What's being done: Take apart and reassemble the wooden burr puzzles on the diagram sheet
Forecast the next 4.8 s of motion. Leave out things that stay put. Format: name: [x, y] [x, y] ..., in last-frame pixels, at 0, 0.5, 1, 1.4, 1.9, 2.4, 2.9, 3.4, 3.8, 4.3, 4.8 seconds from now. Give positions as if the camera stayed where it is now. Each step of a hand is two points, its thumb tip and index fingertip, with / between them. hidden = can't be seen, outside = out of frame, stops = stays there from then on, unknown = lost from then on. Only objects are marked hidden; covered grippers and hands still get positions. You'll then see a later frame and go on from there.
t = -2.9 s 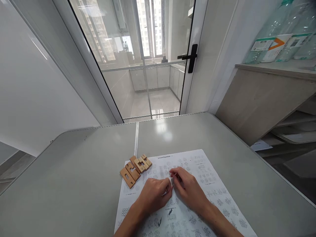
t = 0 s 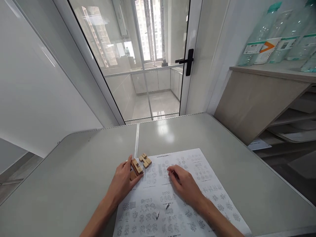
brown wooden slat with oval slot: [132, 175] [132, 178] [131, 180] [122, 172] [123, 188] [124, 188] [126, 188] [125, 188] [129, 203] [145, 208] [163, 213]
brown notched slat marked 2: hidden hidden hidden [128, 181] [128, 183] [129, 182] [129, 182] [130, 183] [133, 198] [157, 206] [169, 206]
brown C-notched slat: [135, 167] [136, 171] [137, 172] [135, 174] [133, 174] [134, 175] [134, 174] [135, 176] [139, 189] [163, 199] [175, 199]
pale notched wooden block: [137, 166] [139, 169] [144, 169] stops
left hand: [140, 173]/[133, 156] [141, 177]/[137, 155] [140, 180]/[136, 157] [138, 181]/[132, 163] [135, 183]/[128, 168] [137, 181]/[130, 166] [137, 182]/[130, 165] [137, 184]/[132, 168] [140, 196]/[136, 178] [163, 211]/[163, 186] [175, 221]/[172, 186]
right hand: [171, 173]/[167, 173] [172, 173]/[167, 174] [172, 173]/[167, 174] [172, 173]/[167, 174] [171, 173]/[167, 173] [172, 173]/[167, 174] [172, 173]/[167, 174] [171, 173]/[167, 174] [172, 173]/[167, 174] [172, 173]/[168, 173] [181, 187]/[175, 182]

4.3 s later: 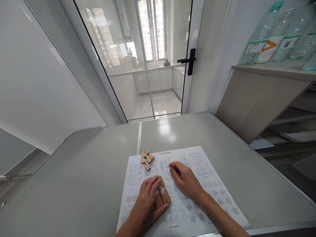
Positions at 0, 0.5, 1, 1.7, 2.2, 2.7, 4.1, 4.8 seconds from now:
brown wooden slat with oval slot: [147, 199] [164, 204] [161, 197] [160, 196] [156, 191] [154, 187] [150, 182] [163, 184]
brown notched slat marked 2: [158, 198] [169, 198] [168, 193] [167, 190] [167, 190] [167, 190] [172, 191] [171, 188]
brown C-notched slat: [164, 192] [175, 192] [175, 190] [176, 189] [177, 185] [177, 183] [175, 177] [175, 177]
left hand: [164, 203]/[164, 179] [176, 212]/[173, 180] [164, 212]/[159, 181] [160, 209]/[160, 179] [155, 203]/[157, 177] [154, 192]/[153, 181] [147, 187]/[147, 184] [161, 189]/[162, 191]
right hand: [173, 168]/[169, 168] [181, 181]/[176, 176] [182, 200]/[178, 192] [179, 202]/[176, 189] [182, 197]/[179, 185] [184, 194]/[182, 193] [173, 192]/[170, 188] [175, 192]/[174, 191]

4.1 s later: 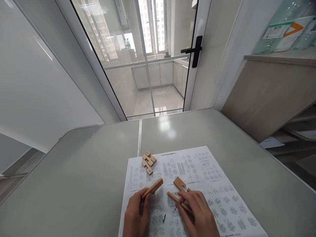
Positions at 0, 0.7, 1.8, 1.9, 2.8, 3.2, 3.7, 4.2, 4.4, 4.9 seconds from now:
brown wooden slat with oval slot: [153, 189] [168, 192] [173, 191] [172, 190] [178, 194] [180, 196] [178, 197] [169, 194] [172, 199] [172, 202]
brown notched slat marked 2: [178, 201] [178, 199] [180, 199] [179, 198] [175, 196] [174, 196] [173, 196] [166, 195] [167, 200] [167, 198]
brown C-notched slat: [181, 186] [181, 186] [181, 186] [181, 186] [181, 186] [181, 186] [181, 186] [185, 192] [185, 192] [186, 196]
left hand: [150, 196]/[149, 190] [167, 200]/[167, 200] [173, 205]/[171, 189] [169, 204]/[169, 190] [174, 208]/[176, 194] [177, 211]/[177, 196] [172, 207]/[177, 198] [165, 204]/[166, 193] [165, 208]/[170, 199] [162, 205]/[153, 184]
right hand: [180, 203]/[177, 197] [183, 204]/[181, 202] [181, 204]/[178, 198] [182, 202]/[178, 195] [180, 203]/[179, 203] [179, 205]/[181, 207] [176, 208]/[178, 208] [192, 201]/[190, 193] [192, 202]/[189, 194] [190, 204]/[195, 212]

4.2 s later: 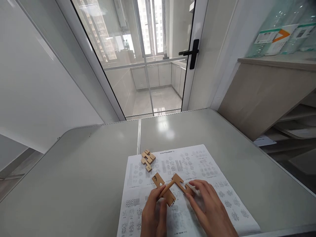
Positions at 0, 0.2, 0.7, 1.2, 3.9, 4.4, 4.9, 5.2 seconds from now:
brown wooden slat with oval slot: [167, 188] [170, 192] [170, 195] [168, 194] hidden [189, 179] [205, 152] [204, 151]
brown notched slat marked 2: [164, 189] [165, 193] [166, 192] [160, 194] hidden [190, 181] [204, 152] [203, 151]
brown C-notched slat: [183, 186] [183, 186] [184, 190] [177, 195] hidden [192, 185] [206, 149] [206, 149]
left hand: [163, 197]/[164, 187] [163, 200]/[168, 192] [161, 198]/[152, 180] [161, 197]/[156, 183] unknown
right hand: [189, 194]/[187, 187] [189, 196]/[186, 188] [187, 197]/[192, 205] [179, 205]/[177, 208] unknown

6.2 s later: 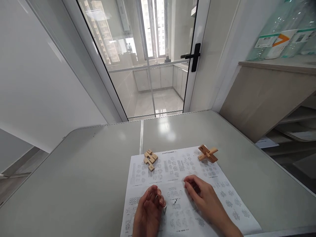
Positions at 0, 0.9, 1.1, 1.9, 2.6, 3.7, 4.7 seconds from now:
pale notched wooden block: [149, 165] [149, 165] [150, 165] [150, 166] [155, 169] [146, 158] [157, 160]
pale notched wooden block: [150, 157] [150, 157] [150, 158] [154, 163] [159, 168] [159, 168] hidden
pale notched wooden block: [153, 155] [153, 155] [153, 154] [158, 161] [164, 167] [167, 161] [167, 167]
left hand: [150, 191]/[156, 188] [158, 173]/[154, 167] [159, 164]/[149, 150] [159, 168]/[156, 153] [162, 182]/[159, 161] [144, 152]/[150, 160] [157, 160]/[162, 153]
right hand: [185, 181]/[184, 185] [185, 182]/[184, 186] [185, 181]/[183, 185] [167, 157]/[166, 161] [168, 168]/[166, 161] [168, 170]/[166, 154] [172, 180]/[162, 158]

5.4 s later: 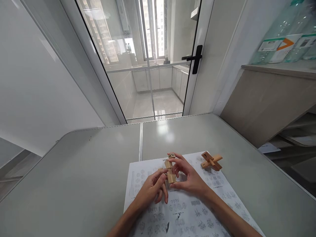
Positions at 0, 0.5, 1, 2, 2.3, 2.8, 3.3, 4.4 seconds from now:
pale notched wooden block: [171, 171] [172, 162] [178, 161] [170, 166] [170, 165] [168, 170] [165, 172] [163, 171]
left hand: [166, 174]/[171, 175] [163, 170]/[167, 165] [164, 172]/[167, 164] [166, 173]/[166, 164] [166, 173]/[165, 163] [168, 176]/[167, 162] [168, 177]/[166, 163] [166, 173]/[166, 178]
right hand: [169, 186]/[167, 162] [173, 168]/[171, 159] [179, 159]/[175, 154] [176, 163]/[169, 160] [175, 164]/[171, 163] [172, 172]/[169, 165] [170, 177]/[169, 170] [170, 172]/[169, 172]

